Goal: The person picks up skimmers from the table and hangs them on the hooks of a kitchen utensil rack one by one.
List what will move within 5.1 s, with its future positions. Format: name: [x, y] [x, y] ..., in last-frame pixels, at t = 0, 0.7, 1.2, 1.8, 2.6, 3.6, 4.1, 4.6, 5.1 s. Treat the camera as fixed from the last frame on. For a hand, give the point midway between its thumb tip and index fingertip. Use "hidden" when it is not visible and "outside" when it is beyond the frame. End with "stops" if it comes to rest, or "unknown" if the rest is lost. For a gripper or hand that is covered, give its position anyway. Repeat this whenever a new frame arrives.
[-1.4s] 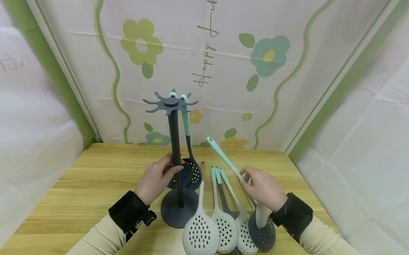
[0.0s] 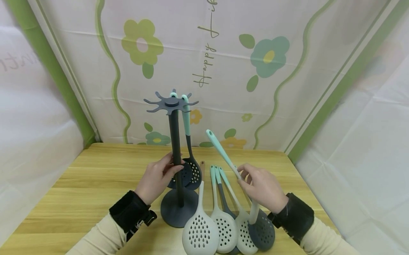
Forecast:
white skimmer with mint handle: [237, 174] [236, 170] [234, 168] [232, 167] [230, 161] [223, 155] [216, 154] [213, 155] [207, 157]
right hand: [238, 179] [236, 177] [234, 175] [231, 173] [228, 168] [221, 162] [215, 160] [212, 161] [205, 164]

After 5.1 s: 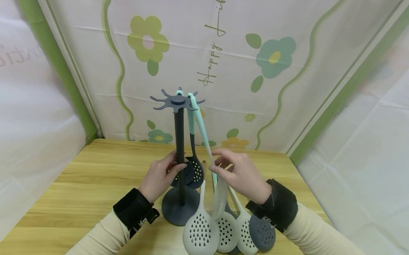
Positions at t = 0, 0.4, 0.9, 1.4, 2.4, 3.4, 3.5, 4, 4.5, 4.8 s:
white skimmer with mint handle: [211, 157] [207, 156] [204, 154] [204, 151] [201, 150] [203, 151] [203, 150] [201, 150] stops
right hand: [209, 163] [206, 166] [203, 165] [203, 160] [199, 159] [201, 160] [202, 162] [201, 167] [208, 168] [213, 171]

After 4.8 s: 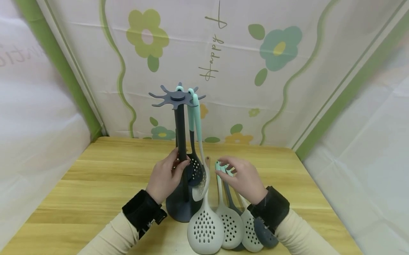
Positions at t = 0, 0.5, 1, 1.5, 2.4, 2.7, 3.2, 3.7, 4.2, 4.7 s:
right hand: [217, 168] [222, 171] [226, 174] [231, 176] [240, 180] [244, 181] [249, 185] [253, 188] [254, 191] [255, 192]

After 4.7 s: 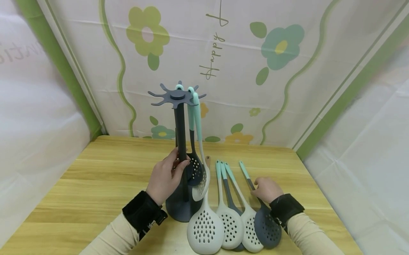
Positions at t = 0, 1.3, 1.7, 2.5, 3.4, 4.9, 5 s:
dark gray skimmer with mint handle: [255, 192] [255, 192] [256, 191] [257, 187] [255, 185] [252, 180] [251, 179]
right hand: [255, 192] [256, 196] [256, 194] [255, 190] [253, 186] [250, 182] [250, 182]

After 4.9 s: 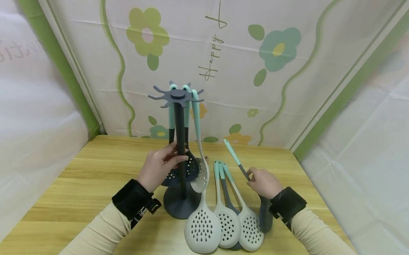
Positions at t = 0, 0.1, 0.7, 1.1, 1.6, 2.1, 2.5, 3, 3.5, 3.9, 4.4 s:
dark gray skimmer with mint handle: [249, 179] [249, 179] [248, 177] [248, 177] [248, 176] [247, 173] [245, 172] [244, 170] [242, 167] [240, 165] [238, 162]
right hand: [247, 181] [247, 181] [248, 180] [248, 179] [247, 179] [247, 176] [245, 175] [243, 174] [242, 171] [239, 169] [237, 168]

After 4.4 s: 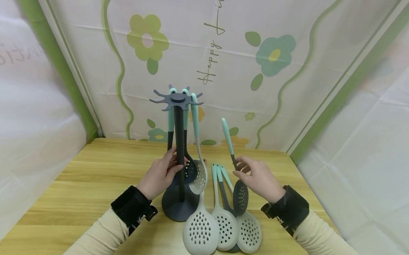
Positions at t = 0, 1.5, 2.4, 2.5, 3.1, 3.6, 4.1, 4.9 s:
dark gray skimmer with mint handle: [235, 164] [230, 152] [228, 147] [229, 146] [223, 146] [222, 146] [217, 148] [210, 148]
right hand: [234, 169] [228, 160] [227, 154] [227, 154] [222, 154] [221, 154] [216, 156] [209, 157]

